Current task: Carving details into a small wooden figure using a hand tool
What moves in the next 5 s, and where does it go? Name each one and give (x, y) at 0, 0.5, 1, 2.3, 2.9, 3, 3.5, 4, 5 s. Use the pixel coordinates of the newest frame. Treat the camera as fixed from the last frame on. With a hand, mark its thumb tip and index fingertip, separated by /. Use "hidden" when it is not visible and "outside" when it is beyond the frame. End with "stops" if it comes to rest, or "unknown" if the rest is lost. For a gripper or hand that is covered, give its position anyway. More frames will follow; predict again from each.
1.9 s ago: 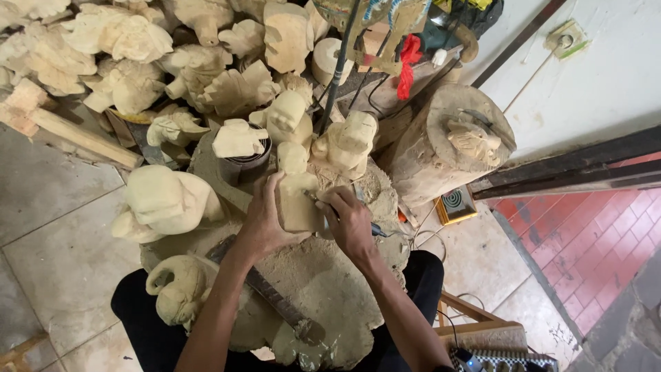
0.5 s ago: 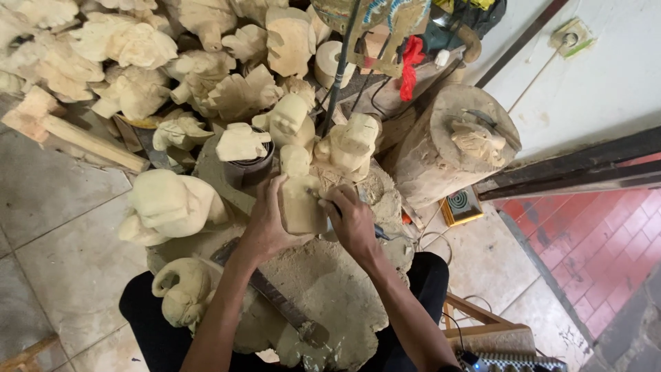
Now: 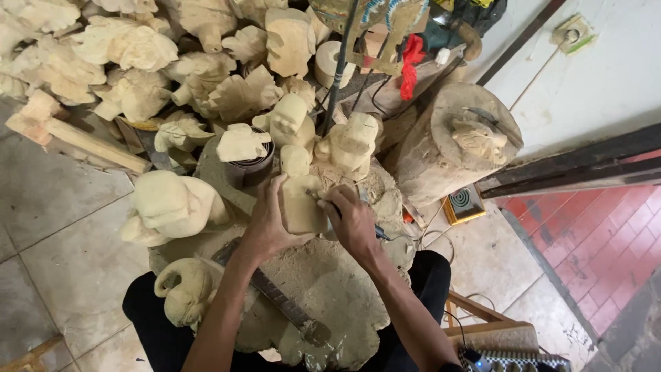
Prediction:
small pale wooden figure with round head: (299, 193) (300, 192) (298, 194) (292, 196) (294, 184) stops
black rotary carving tool: (347, 215) (347, 213) (347, 216) (341, 213) (345, 201) (343, 202) (335, 207) stops
left hand: (315, 235)/(287, 170) (315, 238)/(286, 171) (315, 235)/(285, 172) (302, 242)/(281, 176) (297, 220)/(283, 165) (295, 222)/(282, 165) (308, 225)/(282, 160) stops
right hand: (321, 202)/(324, 203) (320, 199)/(323, 200) (318, 203)/(321, 202) (313, 199)/(319, 201) (322, 187)/(326, 185) (319, 188)/(325, 188) (311, 196)/(318, 196) (310, 195)/(316, 196) (303, 194)/(310, 195)

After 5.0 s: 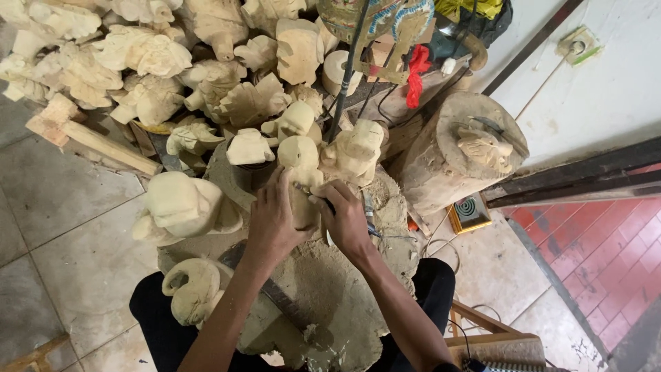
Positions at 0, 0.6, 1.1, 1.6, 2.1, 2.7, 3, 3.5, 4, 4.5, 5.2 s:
right hand: (308, 197)/(315, 198) (315, 198)/(320, 200) (313, 207)/(314, 205) (317, 205)/(316, 202) (319, 206)/(322, 205) (322, 204)/(326, 202) (320, 203)/(324, 200) stops

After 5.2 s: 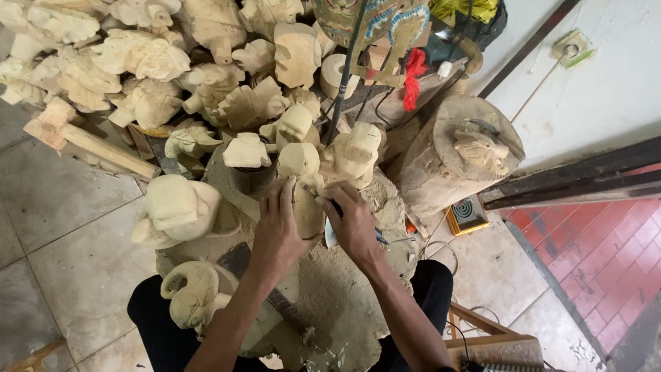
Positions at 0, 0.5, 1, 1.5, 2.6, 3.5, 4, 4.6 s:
right hand: (318, 201)/(323, 202) (316, 199)/(321, 202) (320, 195)/(323, 197) (323, 197)/(325, 201) (320, 206)/(324, 208) (336, 197)/(335, 195) (331, 200)/(330, 195) (324, 203)/(326, 203)

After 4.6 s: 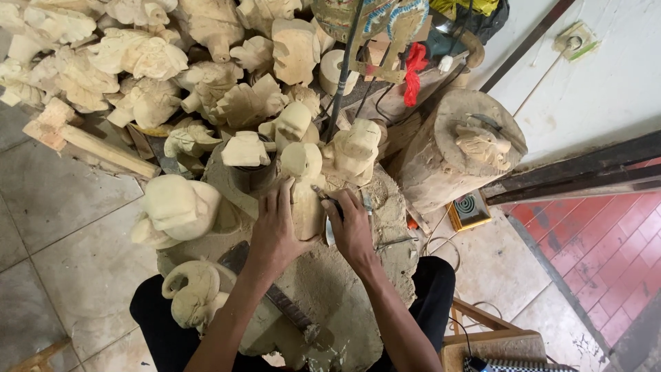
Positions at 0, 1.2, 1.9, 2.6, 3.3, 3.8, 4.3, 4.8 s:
right hand: (323, 201)/(325, 200) (333, 200)/(335, 195) (325, 198)/(330, 199) (315, 208)/(317, 208) (316, 196)/(322, 193) (313, 214)/(316, 210) (315, 202)/(316, 199) (317, 199)/(317, 194)

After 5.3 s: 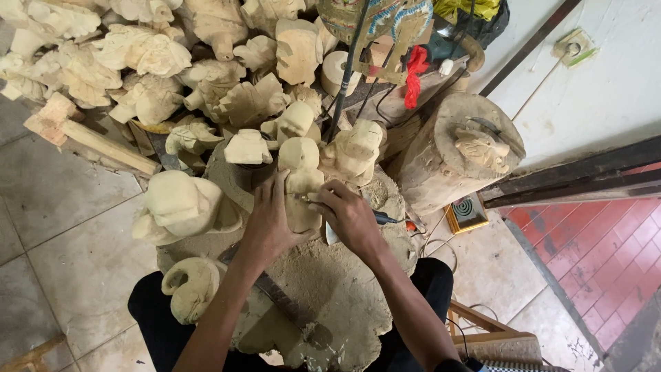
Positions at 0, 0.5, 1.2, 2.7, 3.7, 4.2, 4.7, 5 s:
right hand: (316, 208)/(316, 203) (315, 207)/(315, 206) (310, 194)/(312, 191) (307, 200)/(308, 193) (309, 210)/(312, 205) (310, 206)/(315, 201) (313, 196)/(318, 189) (312, 199)/(316, 195)

